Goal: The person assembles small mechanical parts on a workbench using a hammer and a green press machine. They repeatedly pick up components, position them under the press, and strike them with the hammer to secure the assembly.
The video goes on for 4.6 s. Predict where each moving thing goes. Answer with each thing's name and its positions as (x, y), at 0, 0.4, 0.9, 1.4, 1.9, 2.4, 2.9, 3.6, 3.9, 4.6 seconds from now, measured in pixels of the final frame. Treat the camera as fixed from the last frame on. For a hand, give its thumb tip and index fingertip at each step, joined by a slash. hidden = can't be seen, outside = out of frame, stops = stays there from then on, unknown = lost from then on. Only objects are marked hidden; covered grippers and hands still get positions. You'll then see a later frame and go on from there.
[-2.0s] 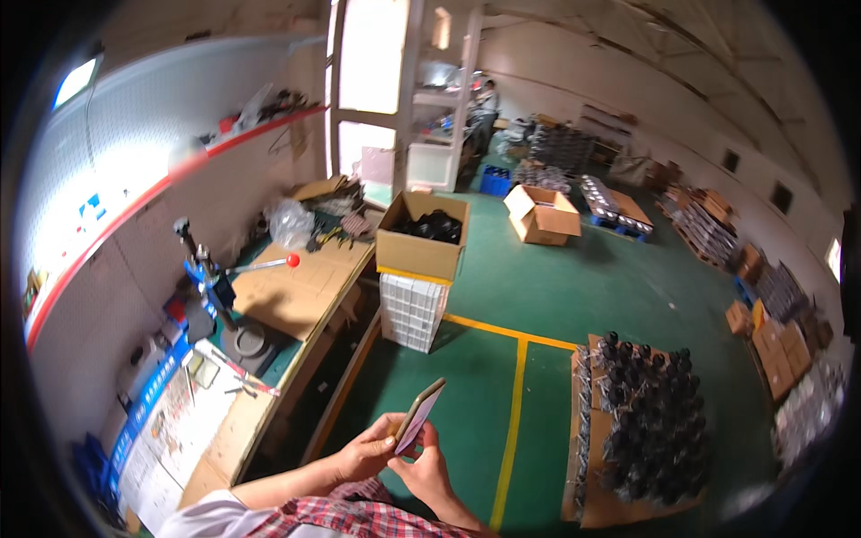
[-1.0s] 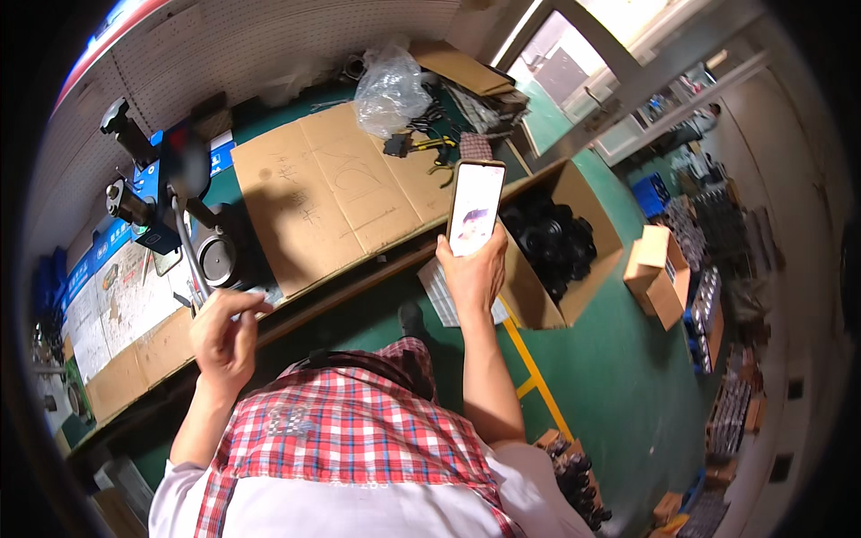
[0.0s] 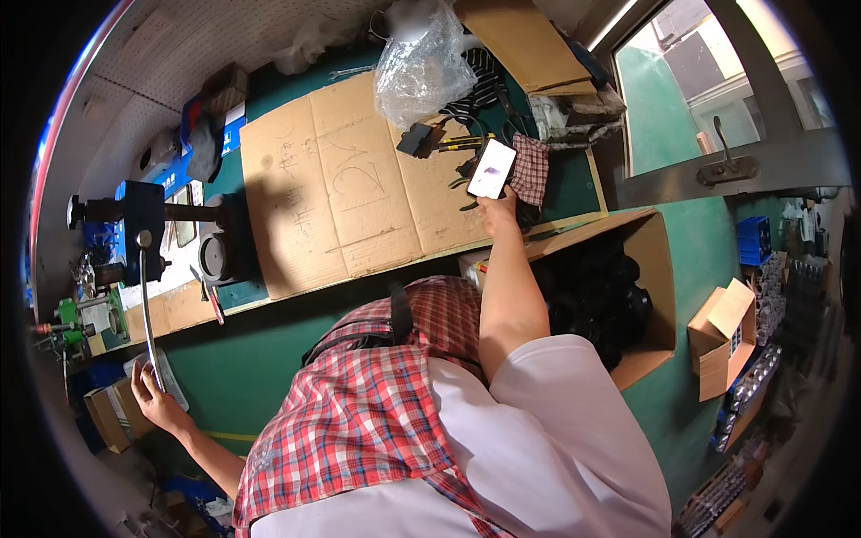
blue press lever with red knob: (147, 316) (148, 315) (152, 313) (161, 364) (161, 364) hidden hidden hidden hidden hidden
left hand: (142, 373)/(138, 362) (143, 373)/(140, 362) (147, 374)/(146, 363) (184, 420)/(189, 398) (346, 510)/(351, 513) (234, 465)/(236, 462) (243, 470)/(250, 471) (111, 456)/(113, 455) (111, 440)/(114, 444) (93, 424)/(91, 427)
right hand: (479, 196)/(504, 187) (504, 182)/(498, 194) (507, 180)/(506, 186) (307, 259)/(305, 249) (233, 428)/(230, 424) (167, 401)/(168, 399) (149, 415)/(149, 416) (91, 411)/(90, 410) (101, 435)/(99, 433) (98, 361)/(99, 355)

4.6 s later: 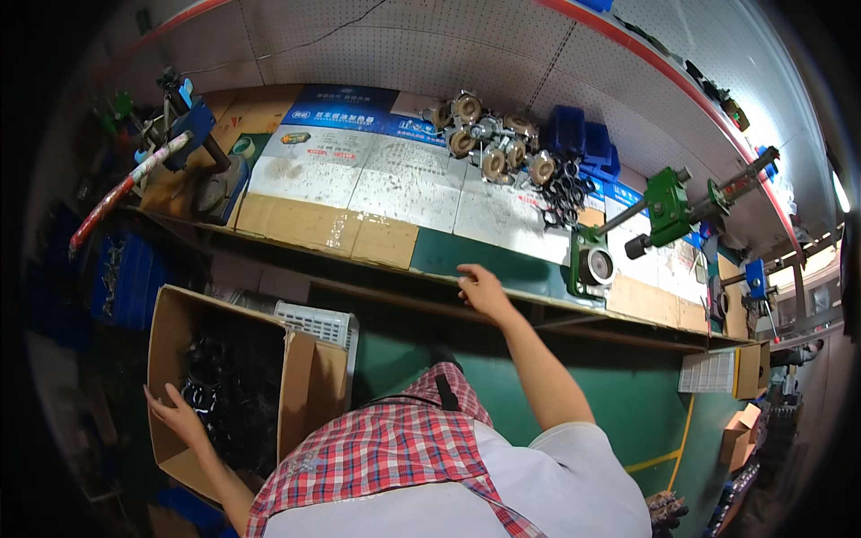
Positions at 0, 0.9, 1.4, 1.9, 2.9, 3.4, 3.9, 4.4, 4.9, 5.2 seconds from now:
open cardboard box of black rings: (222, 390) (187, 335) stops
metal blower motor housing: (461, 141) (461, 141) (461, 124) (373, 215) (386, 194) stops
metal blower motor housing: (495, 163) (495, 163) (516, 167) (440, 238) (447, 225) stops
metal blower motor housing: hidden (489, 82) (489, 82) (489, 82) (494, 194) (481, 215) (481, 215) (485, 213) (485, 237) (493, 250)
metal blower motor housing: hidden hidden (464, 133) (464, 133) (447, 160) (431, 174) stops
metal blower motor housing: hidden hidden hidden (439, 114) (439, 114) (438, 114) (394, 121) (401, 139) stops
metal blower motor housing: hidden hidden hidden (470, 122) (470, 122) (466, 116) (460, 165) (466, 161) stops
black plastic pronged ring: hidden hidden hidden (550, 209) (550, 209) (550, 209) (550, 209) (550, 221) (547, 236) (538, 258)
left hand: (166, 385)/(144, 384) (422, 129)/(420, 111) (451, 121)/(446, 109) (368, 241)/(379, 228) (426, 177)/(437, 173) (436, 119)/(424, 103) (398, 136)/(400, 125) (487, 193)/(488, 176) (495, 232)/(502, 232) (493, 249)/(512, 224)
right hand: (459, 281)/(458, 271) (480, 132)/(490, 127) (530, 170)/(536, 164) (456, 236)/(456, 233) (519, 224)/(519, 218) (462, 111)/(482, 105) (470, 168)/(481, 166) (554, 234)/(554, 228) (542, 239)/(550, 236) (543, 278)/(545, 277)

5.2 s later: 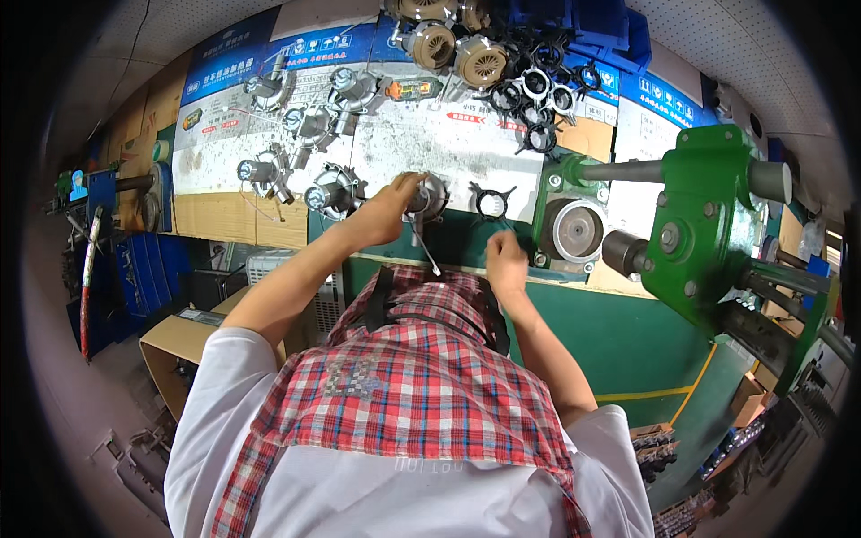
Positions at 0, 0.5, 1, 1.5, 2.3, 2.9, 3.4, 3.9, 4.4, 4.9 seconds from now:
green press lever with red taped grip: hidden hidden hidden hidden hidden hidden hidden hidden (669, 409) (635, 338)
metal blower motor housing: (422, 196) (460, 230) (452, 226) (450, 233) (447, 238) (444, 231) (573, 224) (572, 215) (568, 226) (559, 223)
black plastic pronged ring: (491, 203) (501, 221) (448, 235) (446, 237) (437, 245) (434, 240) (576, 225) (580, 209) (573, 214) (562, 215)
left hand: (398, 218)/(427, 174) (447, 247)/(446, 217) (427, 244)/(435, 216) (429, 242)/(448, 214) (442, 254)/(447, 220) (435, 246)/(447, 213) (550, 240)/(568, 211) (576, 231)/(581, 209) (573, 232)/(583, 204) (566, 242)/(575, 206)
right hand: (495, 235)/(501, 231) (507, 224)/(520, 216) (451, 250)/(468, 226) (454, 240)/(464, 219) (428, 256)/(438, 223) (429, 253)/(438, 218) (714, 292)/(708, 279) unknown

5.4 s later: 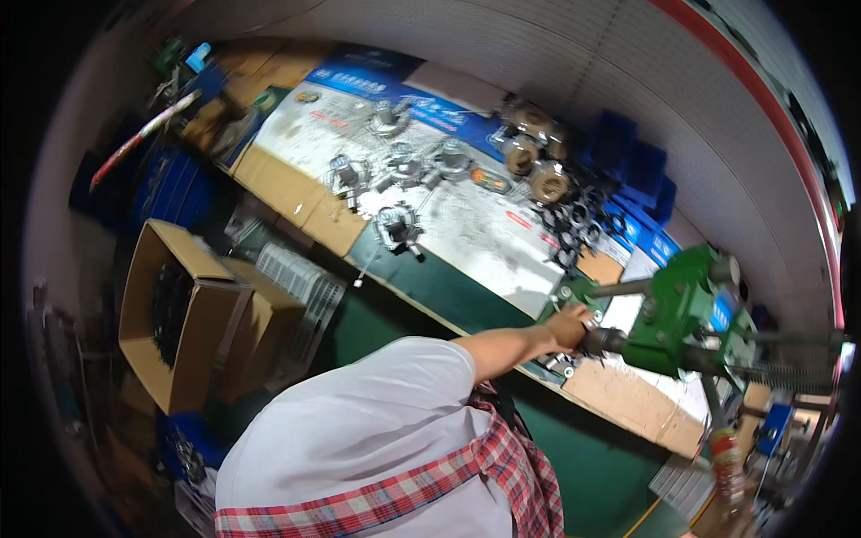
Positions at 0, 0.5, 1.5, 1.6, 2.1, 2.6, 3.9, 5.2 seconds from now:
green press lever with red taped grip: (727, 457) (751, 428) (797, 350) stops
metal blower motor housing: (397, 226) (397, 226) (397, 226) (397, 226) (397, 226) (404, 203) (478, 291) (473, 289)
metal blower motor housing: (572, 343) (483, 312) (514, 347) (553, 381) (642, 402) hidden hidden hidden
black plastic pronged ring: (588, 340) (485, 314) (508, 347) (555, 385) (648, 400) hidden hidden hidden
black plastic pronged ring: (565, 257) (565, 257) (565, 257) (565, 257) (565, 257) (565, 257) (518, 331) (474, 282)
left hand: (574, 351)/(590, 332) (476, 341)/(492, 305) (482, 360)/(510, 339) (483, 356)/(504, 333) (387, 251)/(390, 238) (399, 209)/(389, 190) (461, 310)/(483, 277) (450, 309)/(482, 284)
right hand: (728, 505)/(743, 511) (780, 403)/(784, 401) (494, 365)/(517, 345) (537, 400)/(558, 378) (654, 399)/(661, 388) (522, 356)/(524, 347) (532, 327)/(521, 327) (457, 296)/(490, 269)

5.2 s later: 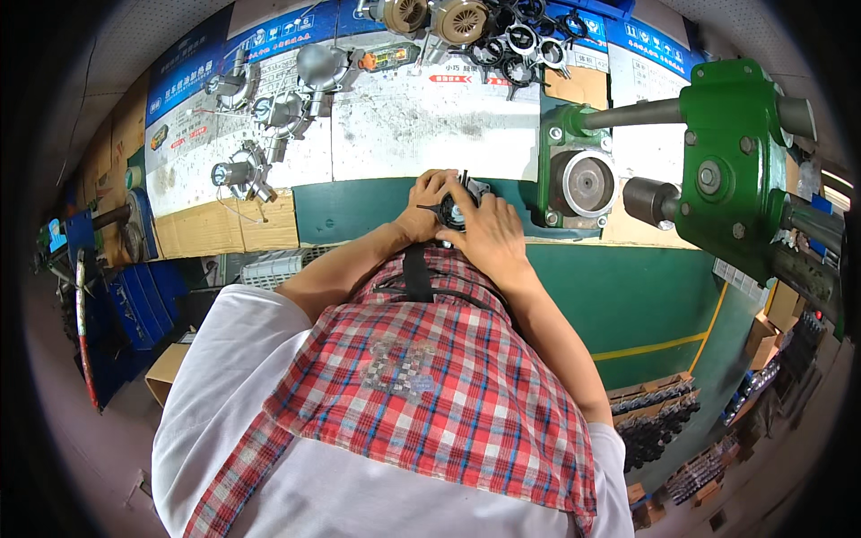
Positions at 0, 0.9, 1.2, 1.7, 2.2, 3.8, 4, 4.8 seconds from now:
metal blower motor housing: (457, 206) (461, 203) (463, 203) (586, 203) (600, 192) (517, 203) (473, 220) (496, 236)
black plastic pronged ring: (453, 211) (448, 215) (449, 214) (566, 189) (584, 171) (506, 192) (465, 217) (479, 239)
left hand: (451, 228)/(460, 183) (454, 226)/(457, 188) (452, 224)/(456, 186) (552, 211)/(566, 171) (584, 194)/(594, 160) (497, 217)/(506, 176) (461, 235)/(466, 197) (475, 259)/(489, 221)
right hand: (448, 230)/(458, 180) (443, 228)/(450, 193) (442, 226)/(452, 191) (753, 219)/(746, 213) unknown

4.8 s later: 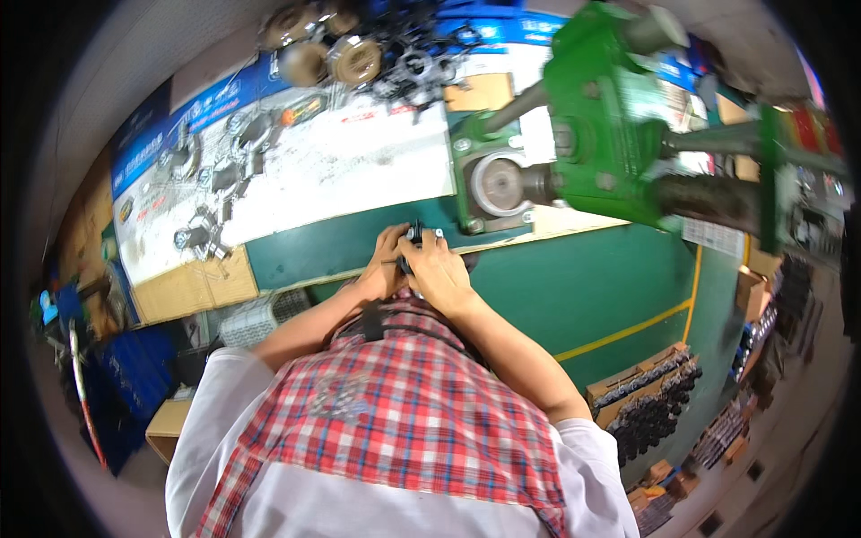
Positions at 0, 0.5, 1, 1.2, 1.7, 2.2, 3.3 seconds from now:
metal blower motor housing: (414, 249) (587, 200) (594, 180) (597, 172) (603, 151) stops
metal blower motor housing: (225, 176) (225, 176) (225, 176) (228, 170) (338, 225) (382, 227) (391, 225)
metal blower motor housing: (180, 155) (180, 155) (194, 135) (188, 146) stops
black plastic pronged ring: (410, 256) (593, 198) hidden hidden hidden hidden hidden
black plastic pronged ring: hidden hidden (434, 88) (434, 88) (437, 108) (414, 182) (382, 228)
left hand: (413, 276)/(417, 237) (378, 261)/(366, 233) (187, 137)/(184, 128) (241, 168)/(222, 156) (335, 245)/(315, 219) (377, 252)/(358, 205) (386, 244)/(387, 206)
right hand: (415, 272)/(409, 241) (589, 210)/(594, 184) (587, 242)/(587, 229) (500, 258)/(498, 251) (437, 117)/(442, 116) (414, 178)/(433, 161) (395, 225)/(396, 200)

